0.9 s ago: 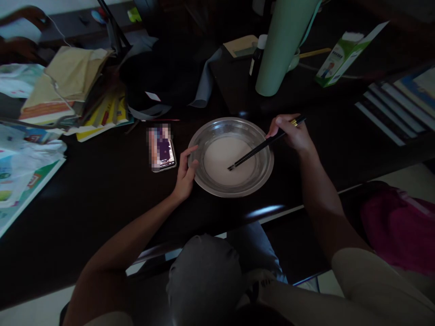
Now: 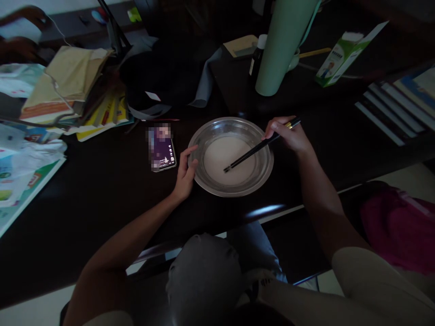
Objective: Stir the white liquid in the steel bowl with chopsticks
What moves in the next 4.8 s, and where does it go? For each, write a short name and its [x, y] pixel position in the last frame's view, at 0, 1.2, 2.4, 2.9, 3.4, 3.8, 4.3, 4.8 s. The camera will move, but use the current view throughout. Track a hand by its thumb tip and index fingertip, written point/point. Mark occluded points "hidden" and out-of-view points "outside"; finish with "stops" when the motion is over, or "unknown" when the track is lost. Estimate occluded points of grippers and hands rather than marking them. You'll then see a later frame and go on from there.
pair of black chopsticks with gold bands: [262, 145] [267, 143] [268, 141] [262, 144] [260, 140] [259, 142] [263, 138] [270, 140]
right hand: [270, 122]/[267, 137] [274, 119]/[270, 135] [276, 117]/[271, 133] [272, 121]/[268, 136] [271, 121]/[267, 134] [270, 123]/[265, 136] [273, 118]/[268, 133] [278, 115]/[273, 133]

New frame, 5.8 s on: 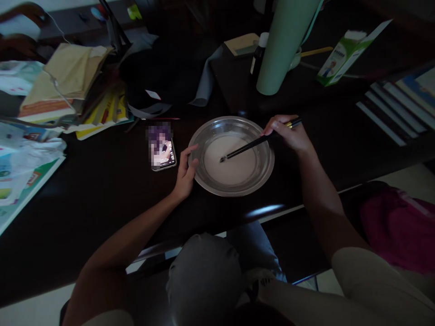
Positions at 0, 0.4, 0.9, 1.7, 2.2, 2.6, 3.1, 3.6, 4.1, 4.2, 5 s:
pair of black chopsticks with gold bands: [261, 139] [261, 140] [266, 137] [270, 138] [267, 142] [265, 143] [260, 140] [266, 137] [269, 140] [264, 143] [262, 143]
right hand: [272, 121]/[267, 134] [271, 122]/[268, 135] [278, 116]/[272, 132] [279, 114]/[273, 131] [275, 119]/[270, 135] [274, 120]/[269, 136] [270, 122]/[266, 135] [277, 116]/[271, 131] [278, 115]/[273, 133] [272, 121]/[268, 136] [271, 122]/[267, 136]

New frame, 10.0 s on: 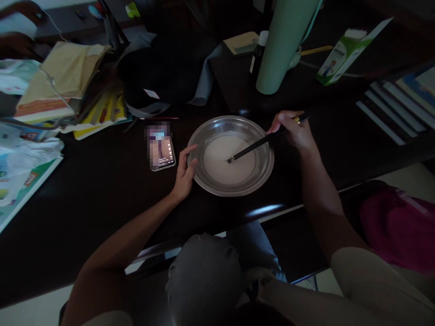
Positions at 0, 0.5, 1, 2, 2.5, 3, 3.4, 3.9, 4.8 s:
pair of black chopsticks with gold bands: [268, 139] [267, 143] [260, 144] [268, 139] [264, 143] [260, 141] [259, 140] [266, 137] [266, 142]
right hand: [277, 114]/[272, 132] [275, 118]/[270, 134] [269, 124]/[264, 137] [276, 115]/[271, 131] [273, 119]/[269, 135] [270, 123]/[266, 135] [272, 122]/[266, 134] [277, 114]/[272, 131] [275, 118]/[270, 134]

